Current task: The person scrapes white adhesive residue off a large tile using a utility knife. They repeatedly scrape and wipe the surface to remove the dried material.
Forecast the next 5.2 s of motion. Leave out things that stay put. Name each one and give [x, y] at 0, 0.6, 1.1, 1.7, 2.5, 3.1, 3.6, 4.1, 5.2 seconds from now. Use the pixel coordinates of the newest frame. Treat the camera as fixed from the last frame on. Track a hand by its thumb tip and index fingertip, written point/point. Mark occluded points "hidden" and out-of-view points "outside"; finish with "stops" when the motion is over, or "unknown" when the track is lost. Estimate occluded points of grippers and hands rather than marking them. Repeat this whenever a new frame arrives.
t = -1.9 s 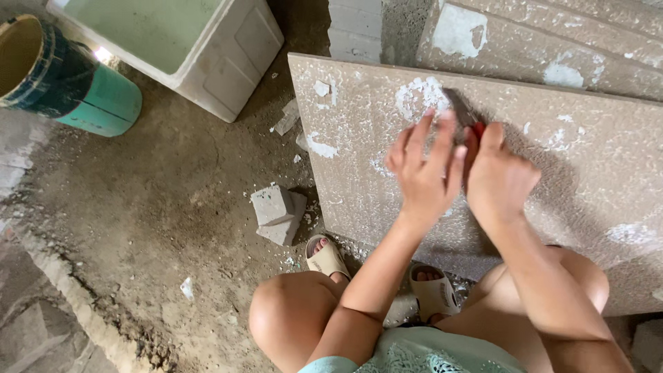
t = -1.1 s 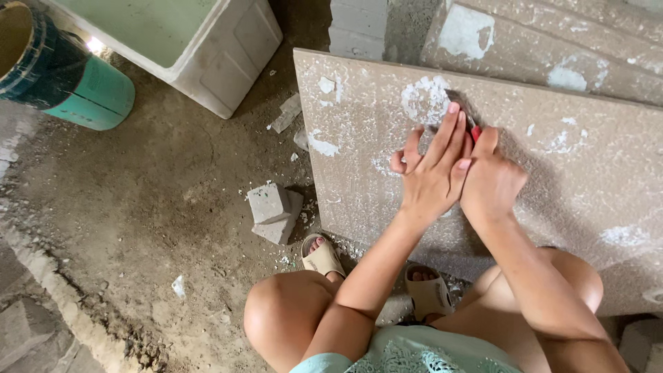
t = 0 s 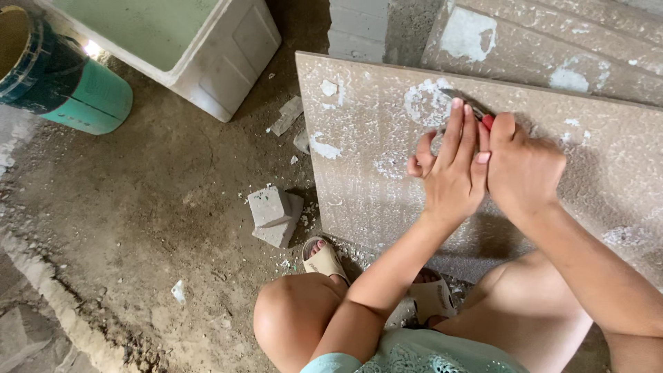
utility knife with red handle: [487, 121] [474, 130] [462, 121] [462, 122] [464, 117] [461, 124] [458, 136] [453, 135] [437, 167]
left hand: [479, 155]/[466, 118] [471, 155]/[459, 118] [457, 151]/[444, 117] [455, 147]/[445, 114] [457, 150]/[447, 116] [456, 152]/[446, 118] [443, 155]/[440, 123] [444, 159]/[434, 127] [431, 139]/[434, 151]
right hand: [484, 130]/[505, 147] [475, 131]/[494, 146] [460, 128]/[482, 141] [458, 127]/[481, 139] [461, 130]/[483, 141] [458, 134]/[481, 143] [450, 142]/[472, 151] [453, 150]/[464, 149] [429, 165]/[432, 161]

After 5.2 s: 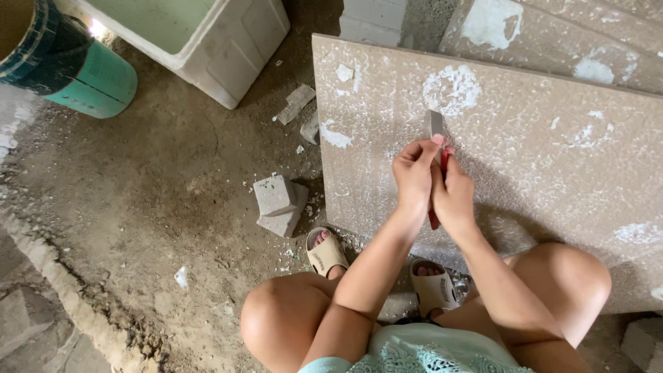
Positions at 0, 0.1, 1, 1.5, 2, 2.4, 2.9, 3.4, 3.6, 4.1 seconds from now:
utility knife with red handle: [442, 164] [444, 160] [441, 160] [443, 162] [442, 160] [444, 165] [442, 150] [442, 159] [444, 150] [451, 160]

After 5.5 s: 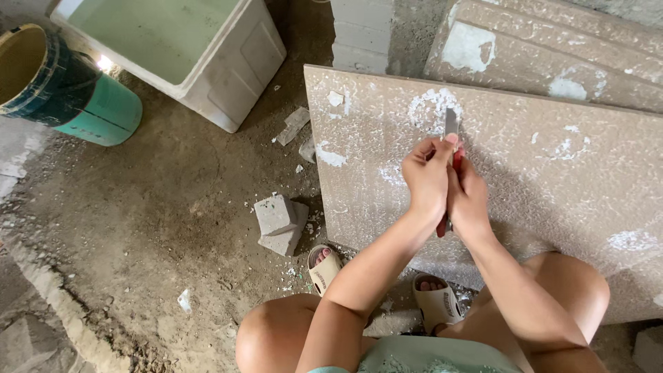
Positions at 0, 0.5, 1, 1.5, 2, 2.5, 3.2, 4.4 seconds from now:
utility knife with red handle: [455, 165] [458, 171] [453, 157] [451, 155] [448, 158] [446, 153] [447, 146] [449, 177]
left hand: [453, 140]/[454, 159] [453, 141]/[456, 155] [446, 134]/[445, 157] [444, 126]/[444, 147] [438, 129]/[440, 148] [438, 127]/[441, 143] [439, 123]/[444, 137] [443, 147]/[446, 161]
right hand: [451, 167]/[444, 173] [453, 167]/[447, 170] [448, 157]/[445, 164] [445, 154]/[441, 161] [440, 155]/[434, 162] [439, 152]/[435, 164] [442, 147]/[436, 154] [442, 170]/[434, 176]

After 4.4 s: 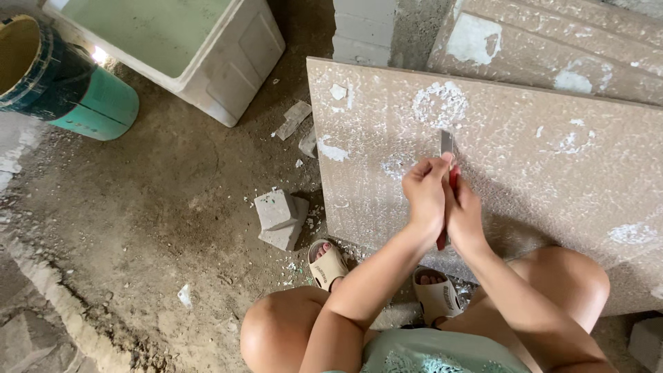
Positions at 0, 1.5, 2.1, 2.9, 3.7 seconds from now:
utility knife with red handle: [453, 181] [492, 161] [516, 138] [516, 140] [519, 143]
left hand: [447, 152]/[450, 165] [453, 166]/[457, 144] [471, 120]/[453, 80] [436, 23]/outside [468, 137]/[455, 96]
right hand: [445, 174]/[437, 180] [483, 159]/[479, 167] [507, 137]/[501, 143] [508, 140]/[501, 148] [507, 142]/[506, 152]

